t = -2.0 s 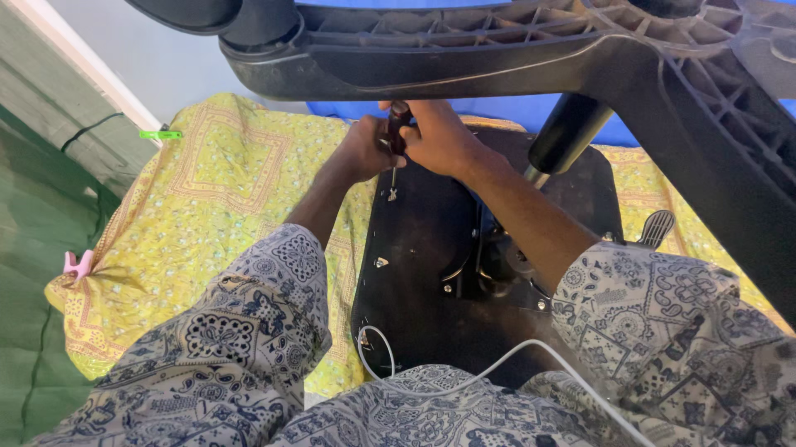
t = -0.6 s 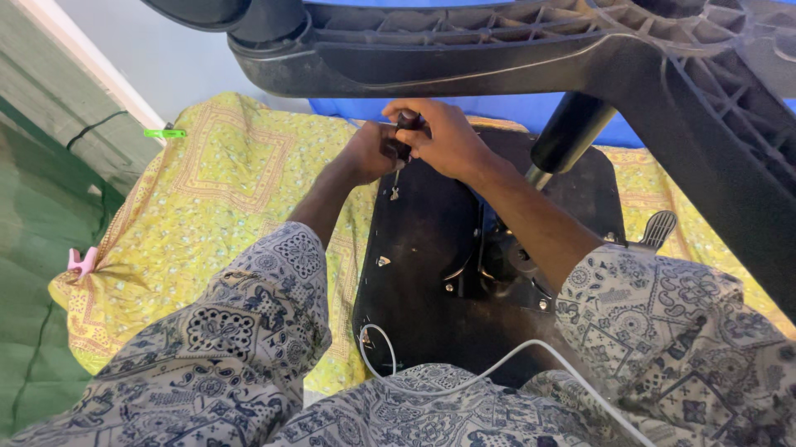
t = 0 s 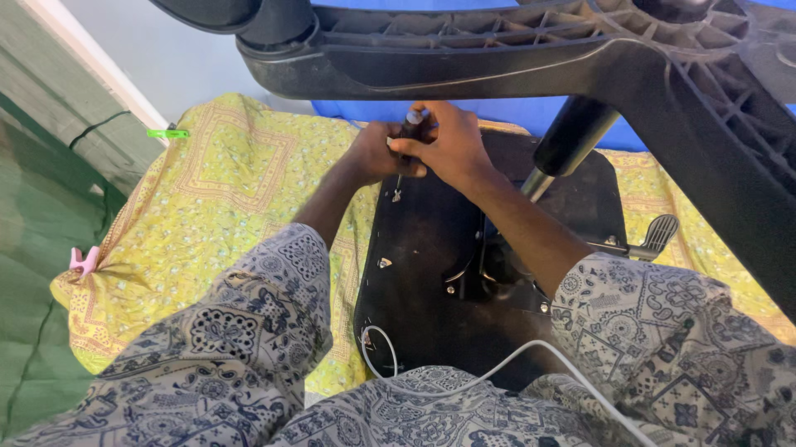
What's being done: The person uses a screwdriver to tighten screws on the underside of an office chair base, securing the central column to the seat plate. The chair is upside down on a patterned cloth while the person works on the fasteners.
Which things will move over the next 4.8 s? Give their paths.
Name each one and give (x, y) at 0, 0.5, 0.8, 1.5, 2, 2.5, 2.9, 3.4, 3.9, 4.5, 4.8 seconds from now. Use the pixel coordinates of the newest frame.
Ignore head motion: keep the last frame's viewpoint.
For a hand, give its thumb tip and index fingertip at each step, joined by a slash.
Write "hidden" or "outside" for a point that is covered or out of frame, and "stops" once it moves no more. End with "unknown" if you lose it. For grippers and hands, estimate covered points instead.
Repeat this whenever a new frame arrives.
right hand: (396, 145)/(414, 119) (406, 139)/(417, 116) (413, 141)/(401, 115) (401, 131)/(421, 101) (399, 144)/(419, 112) (396, 144)/(424, 126) (400, 138)/(407, 123) (397, 143)/(407, 123) (413, 142)/(405, 119) (413, 142)/(402, 119) (399, 144)/(413, 118)

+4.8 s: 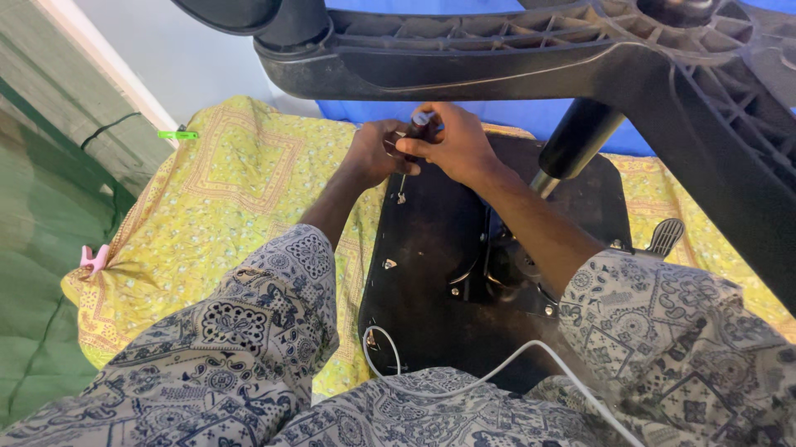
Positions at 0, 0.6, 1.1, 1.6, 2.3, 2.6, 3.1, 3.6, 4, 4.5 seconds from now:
dark-handled screwdriver: (412, 147) (408, 146) (411, 148) (447, 146) (461, 165) (460, 166) (462, 163) (458, 165) (453, 146) (449, 147)
left hand: (411, 172)/(412, 138) (410, 170)/(415, 143) (411, 171)/(418, 144) (405, 198)/(394, 183) (407, 192)/(400, 184) (403, 189)/(387, 181) (402, 189)/(416, 175) (411, 199)/(400, 179) (406, 190)/(393, 184) (395, 197)/(410, 189)
right hand: (404, 146)/(418, 120) (409, 145)/(407, 111) (409, 147)/(415, 110) (438, 134)/(466, 126) (456, 157)/(483, 144) (450, 158)/(480, 143) (451, 158)/(481, 142) (448, 159)/(476, 143) (449, 138)/(475, 125) (443, 140)/(469, 127)

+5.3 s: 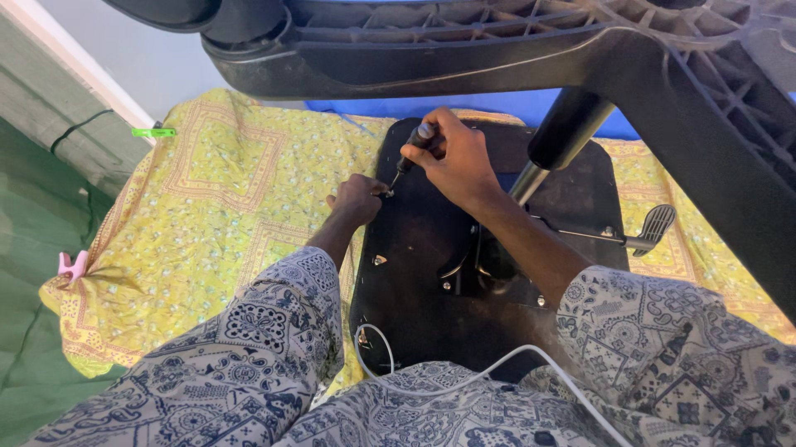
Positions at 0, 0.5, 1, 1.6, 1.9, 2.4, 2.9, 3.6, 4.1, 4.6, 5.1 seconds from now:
dark-handled screwdriver: (410, 154) (392, 158) (383, 156) (390, 157) (393, 151) (396, 154) (392, 156) (389, 159) (386, 154) (389, 156) (393, 152)
left hand: (371, 203)/(386, 188) (399, 173)/(389, 158) (399, 177)/(392, 151) (403, 178)/(397, 148) (394, 171)/(398, 154) (404, 177)/(396, 150) (396, 178)/(396, 155) (393, 182)/(391, 168) (397, 177)/(390, 158) (405, 176)/(401, 147) (402, 174)/(394, 150)
right hand: (404, 150)/(424, 133) (387, 154)/(395, 122) (375, 155)/(377, 132) (385, 156)/(384, 141) (385, 148)/(397, 131) (386, 152)/(396, 133) (394, 158)/(394, 133) (392, 160)/(382, 139) (380, 153)/(394, 124) (373, 155)/(395, 131) (392, 149)/(401, 127)

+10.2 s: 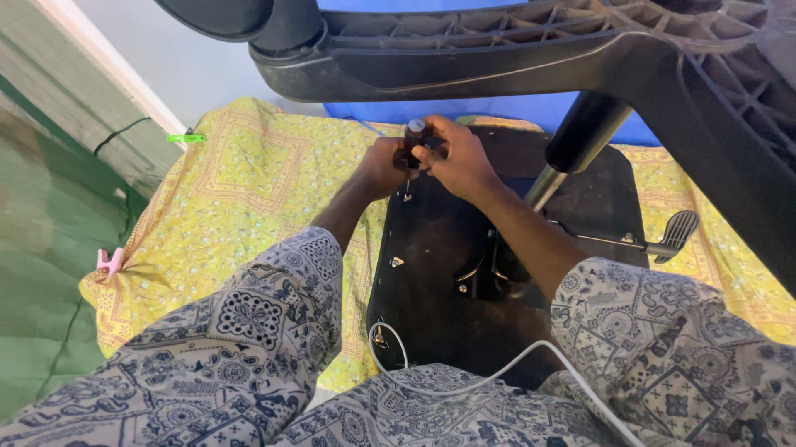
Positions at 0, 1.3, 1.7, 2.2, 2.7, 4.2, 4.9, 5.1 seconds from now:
right hand: (418, 153)/(417, 127) (412, 148)/(432, 140) (424, 149)/(415, 123) (416, 148)/(413, 129) (423, 156)/(414, 144) (410, 148)/(402, 121) (411, 155)/(441, 150) (405, 147)/(449, 158)

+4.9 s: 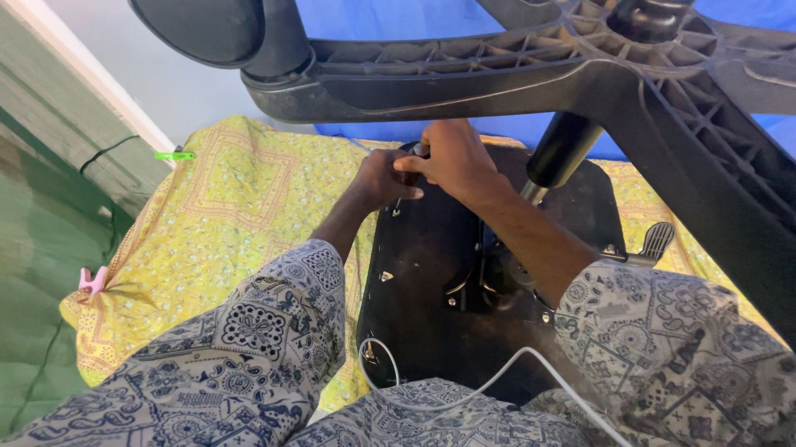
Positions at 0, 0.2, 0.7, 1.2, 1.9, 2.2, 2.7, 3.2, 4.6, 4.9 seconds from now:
left hand: (416, 196)/(411, 178) (414, 194)/(413, 172) (416, 196)/(410, 167) (414, 195)/(409, 166) (412, 194)/(415, 157) (414, 193)/(406, 147) (416, 191)/(411, 155) (413, 192)/(413, 172) (415, 195)/(417, 177) (415, 192)/(418, 176)
right hand: (402, 169)/(431, 164) (396, 161)/(438, 172) (397, 163)/(433, 168) (399, 167)/(425, 162) (399, 162)/(392, 132) (399, 160)/(421, 161) (411, 155)/(413, 144) (410, 161)/(415, 149) (403, 166)/(427, 160) (402, 166)/(410, 143)

